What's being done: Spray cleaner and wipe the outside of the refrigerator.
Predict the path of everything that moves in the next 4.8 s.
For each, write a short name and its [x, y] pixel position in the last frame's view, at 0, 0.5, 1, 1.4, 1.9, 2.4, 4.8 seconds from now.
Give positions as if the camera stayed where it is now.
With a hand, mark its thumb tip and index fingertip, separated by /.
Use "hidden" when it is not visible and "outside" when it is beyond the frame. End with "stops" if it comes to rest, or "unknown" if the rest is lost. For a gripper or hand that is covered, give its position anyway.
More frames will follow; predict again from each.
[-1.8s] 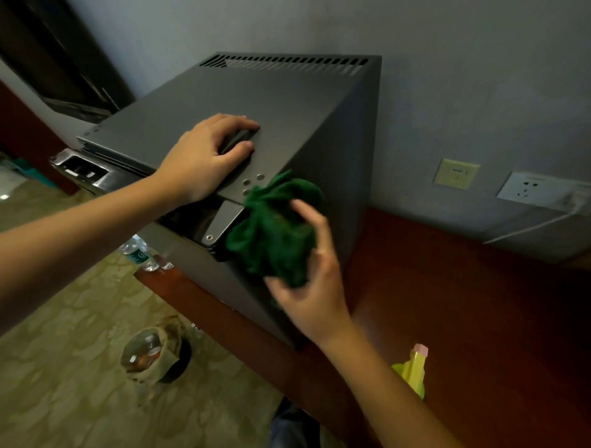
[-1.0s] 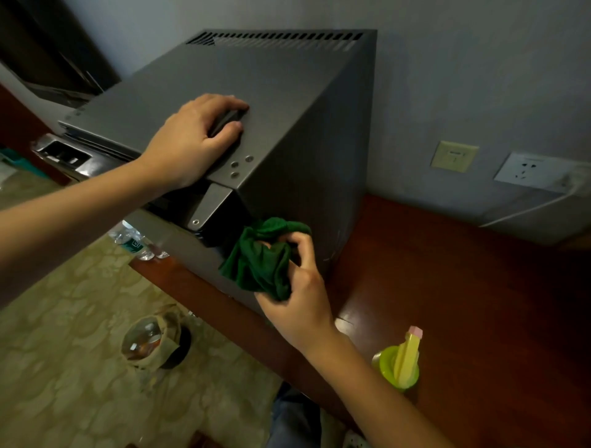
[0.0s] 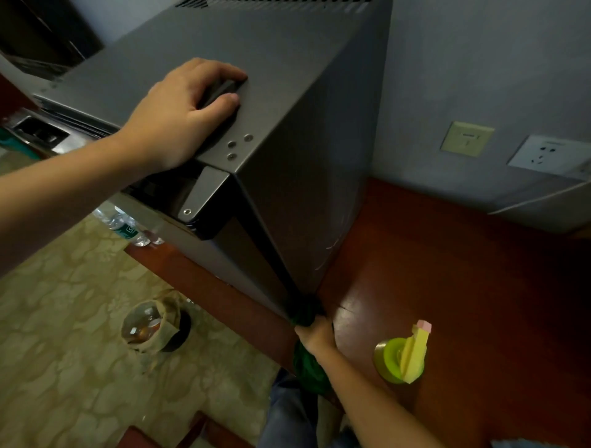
green cleaning cloth: [309, 349] [288, 321] [310, 202] [345, 187] [324, 179] [307, 301] [309, 248]
left hand: [233, 92]/[241, 69] [238, 96]/[244, 74] [238, 97]/[242, 79] [239, 94]/[256, 75] [235, 92]/[243, 72] [235, 93]/[243, 72] [237, 93]/[251, 71]
right hand: [298, 324]/[308, 318] [267, 297]/[281, 268] [254, 243]/[293, 195] [332, 188]/[341, 192] [289, 197]/[315, 183] [310, 279]/[312, 282] [282, 250]/[292, 257]

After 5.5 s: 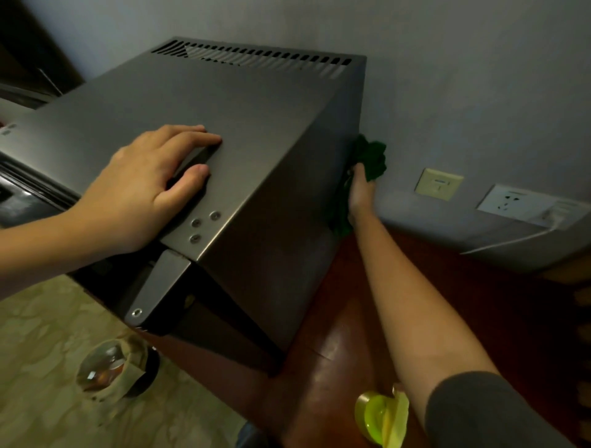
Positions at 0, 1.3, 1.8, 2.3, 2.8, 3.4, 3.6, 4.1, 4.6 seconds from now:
green cleaning cloth: [360, 168] [246, 336] [277, 362] [289, 400] [271, 387] outside outside outside [337, 362]
yellow-green spray bottle: [383, 418] [383, 418] [383, 418] [383, 418] [383, 418] [383, 418] [383, 418] [386, 416] outside
left hand: [205, 161]/[218, 132] [206, 164]/[217, 134] [205, 163]/[214, 133] [205, 163]/[217, 134] [207, 166]/[218, 134] [251, 219]/[268, 185] [369, 402]/[395, 379] [409, 441]/[405, 383] outside/[258, 410]
right hand: [354, 165]/[348, 164] [237, 353]/[257, 321] [270, 384]/[279, 369] [287, 364]/[293, 362] [272, 351]/[276, 351] outside/[418, 439] outside outside [324, 326]/[324, 319]

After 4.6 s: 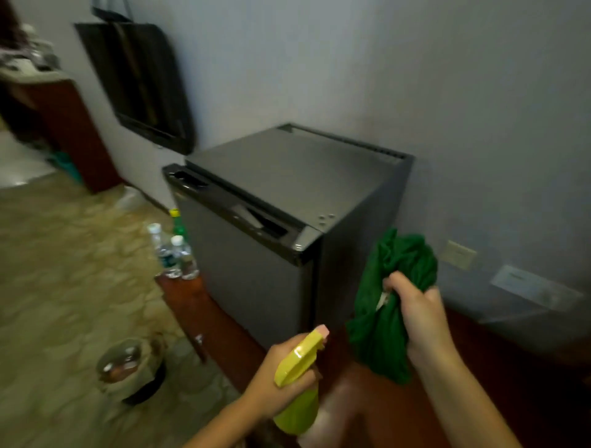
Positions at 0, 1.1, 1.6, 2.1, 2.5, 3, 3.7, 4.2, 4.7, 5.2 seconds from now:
green cleaning cloth: [388, 300] [231, 163] [251, 138] [252, 140] [217, 145] [139, 163] [112, 176] [112, 207] [137, 253] [148, 241]
yellow-green spray bottle: [298, 386] [93, 211] [117, 176] [154, 155] [152, 149] [145, 137] [126, 172] [110, 227] [172, 269] [174, 265]
left hand: [317, 372]/[327, 337] [87, 179]/[116, 177] [123, 154]/[140, 155] [163, 143]/[179, 142] [148, 138]/[173, 143] [148, 124]/[155, 116] [121, 166]/[131, 164] [107, 216]/[126, 209] [168, 271]/[185, 254] [164, 272]/[185, 247]
right hand: [382, 281]/[384, 274] [218, 162]/[233, 153] [243, 143]/[257, 139] [244, 145]/[261, 139] [208, 150]/[223, 152] [143, 148]/[151, 157] [119, 160]/[126, 167] [124, 197]/[117, 199] [148, 246]/[149, 245] [154, 234]/[160, 236]

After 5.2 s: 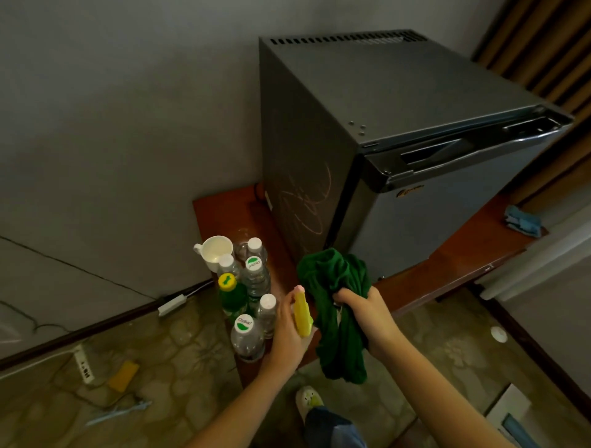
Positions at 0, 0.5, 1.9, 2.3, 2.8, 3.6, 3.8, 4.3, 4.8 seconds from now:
green cleaning cloth: [336, 309] [315, 307] [217, 208] [219, 177] [289, 128] [262, 129] [321, 191] [258, 150] [319, 190]
left hand: [317, 330]/[297, 288] [317, 334]/[295, 295] [201, 191]/[214, 186] [232, 180]/[225, 179] [292, 142]/[275, 122] [275, 124]/[273, 123] [337, 197]/[332, 191] [267, 146]/[270, 143] [326, 191]/[325, 185]
right hand: [333, 296]/[330, 292] [312, 288]/[307, 284] [321, 90]/[326, 74] [332, 78]/[335, 68] [338, 83]/[334, 70] [341, 80]/[330, 74] [340, 81]/[329, 73] [339, 78]/[328, 74] [337, 83]/[326, 75]

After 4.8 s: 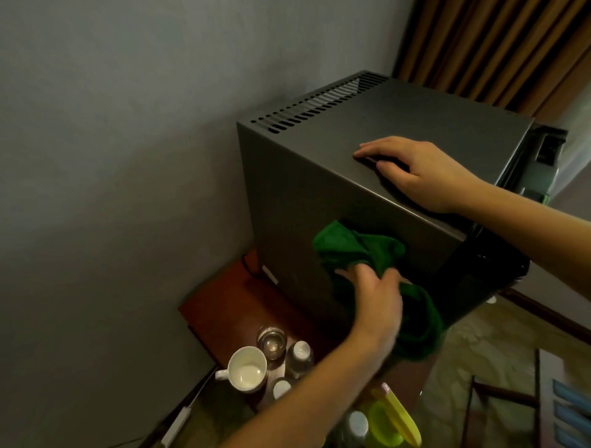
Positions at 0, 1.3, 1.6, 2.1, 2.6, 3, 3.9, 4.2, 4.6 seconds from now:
green cleaning cloth: [374, 272] [266, 263] [268, 280] [377, 277] [348, 301] [368, 295] [315, 320] [332, 284] [374, 297]
left hand: [395, 278]/[370, 260] [277, 262]/[281, 255] [274, 270]/[283, 266] [399, 286]/[378, 262] [369, 309]/[356, 296] [398, 311]/[381, 297] [311, 312]/[320, 341] [354, 291]/[356, 282] [410, 309]/[390, 289]
right hand: [376, 162]/[353, 153] [381, 158]/[354, 149] [385, 155]/[356, 150] [384, 157]/[355, 151] [377, 157]/[355, 150] [370, 156]/[351, 147] [363, 155]/[345, 142] [363, 160]/[343, 147] [363, 159]/[345, 147]

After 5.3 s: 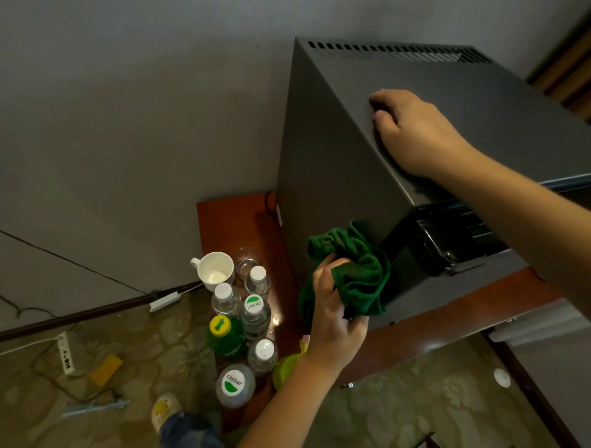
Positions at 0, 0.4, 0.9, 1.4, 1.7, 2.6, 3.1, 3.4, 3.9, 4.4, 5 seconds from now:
green cleaning cloth: [349, 270] [343, 271] [342, 272] [341, 279] [320, 307] [321, 341] [336, 321] [312, 346] [326, 318] [358, 259] [331, 282]
yellow-green spray bottle: [289, 367] [289, 367] [294, 379] [316, 393] [356, 411] [354, 425] [380, 422] [367, 421] [372, 409] [365, 392] [365, 398]
left hand: [364, 294]/[364, 267] [351, 298]/[355, 262] [341, 301]/[343, 259] [347, 317]/[350, 284] [332, 339]/[319, 318] [328, 345]/[327, 338] [344, 334]/[339, 322] [317, 347]/[313, 336] [335, 336]/[326, 310] [374, 302]/[367, 278] [346, 286]/[346, 267]
right hand: [376, 107]/[370, 91] [365, 211]/[342, 199] [287, 365]/[318, 335] [325, 394]/[331, 402] [365, 412]/[368, 404] [373, 430]/[373, 417] [396, 430]/[396, 414] [383, 430]/[383, 414] [386, 408]/[386, 395] [350, 376]/[356, 382] [376, 397]/[379, 388]

